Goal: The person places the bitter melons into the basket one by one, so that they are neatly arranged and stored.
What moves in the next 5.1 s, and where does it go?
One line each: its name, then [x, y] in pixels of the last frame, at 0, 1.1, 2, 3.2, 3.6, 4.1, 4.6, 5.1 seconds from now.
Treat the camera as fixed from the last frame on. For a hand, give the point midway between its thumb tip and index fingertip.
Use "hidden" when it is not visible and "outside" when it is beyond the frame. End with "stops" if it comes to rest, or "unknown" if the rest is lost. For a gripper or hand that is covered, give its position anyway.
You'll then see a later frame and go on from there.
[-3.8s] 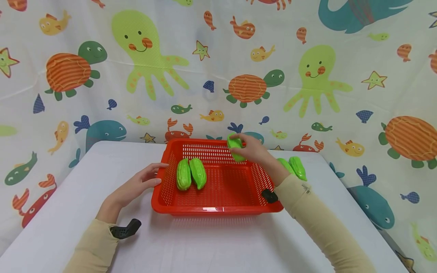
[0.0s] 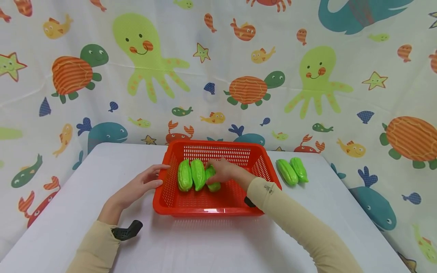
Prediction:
right hand: [202, 177] [201, 176] [229, 154] [269, 151] [278, 155] [289, 160] [295, 165] [296, 165]

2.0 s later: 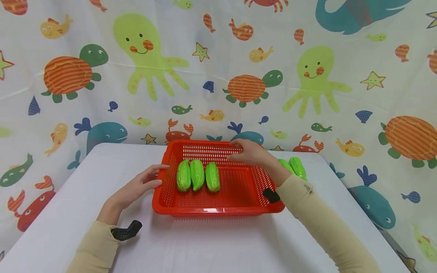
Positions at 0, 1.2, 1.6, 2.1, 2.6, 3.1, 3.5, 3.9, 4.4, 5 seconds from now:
right hand: [226, 152] [265, 149] [275, 154] [286, 159] [292, 164] [293, 164] unknown

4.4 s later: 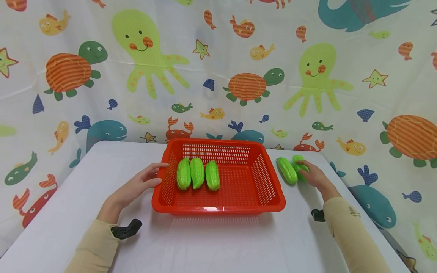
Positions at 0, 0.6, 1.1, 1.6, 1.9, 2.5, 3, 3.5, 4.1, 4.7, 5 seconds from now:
green bitter melon: [300, 168] [302, 163] [292, 151] [276, 142] [267, 139] [251, 139] [242, 150] [235, 160] [229, 172] [225, 175] [224, 175]
right hand: [295, 167] [294, 160] [285, 149] [269, 140] [260, 137] [244, 137] [233, 147] [224, 160] [219, 173] [215, 174] [214, 173]

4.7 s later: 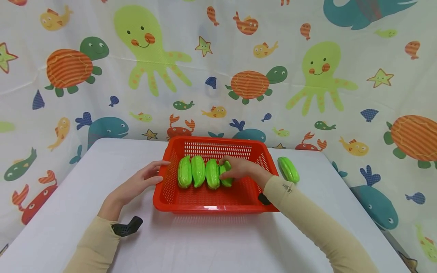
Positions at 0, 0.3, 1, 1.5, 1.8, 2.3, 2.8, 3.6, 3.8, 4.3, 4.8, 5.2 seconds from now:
right hand: [216, 173] [216, 172] [217, 170] [221, 163] [224, 158] [238, 146] [261, 135] [282, 153] [282, 157] [282, 163] [281, 165] [280, 167]

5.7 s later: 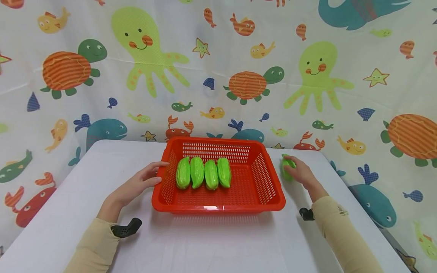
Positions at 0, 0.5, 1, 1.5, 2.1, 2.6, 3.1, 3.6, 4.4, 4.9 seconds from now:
green bitter melon: [288, 168] [287, 159] [279, 147] [268, 144] [257, 141] [248, 147] [243, 153] [241, 162] [239, 171] [240, 173]
right hand: [281, 162] [280, 154] [272, 144] [261, 139] [249, 136] [240, 142] [234, 148] [232, 158] [229, 170] [229, 172]

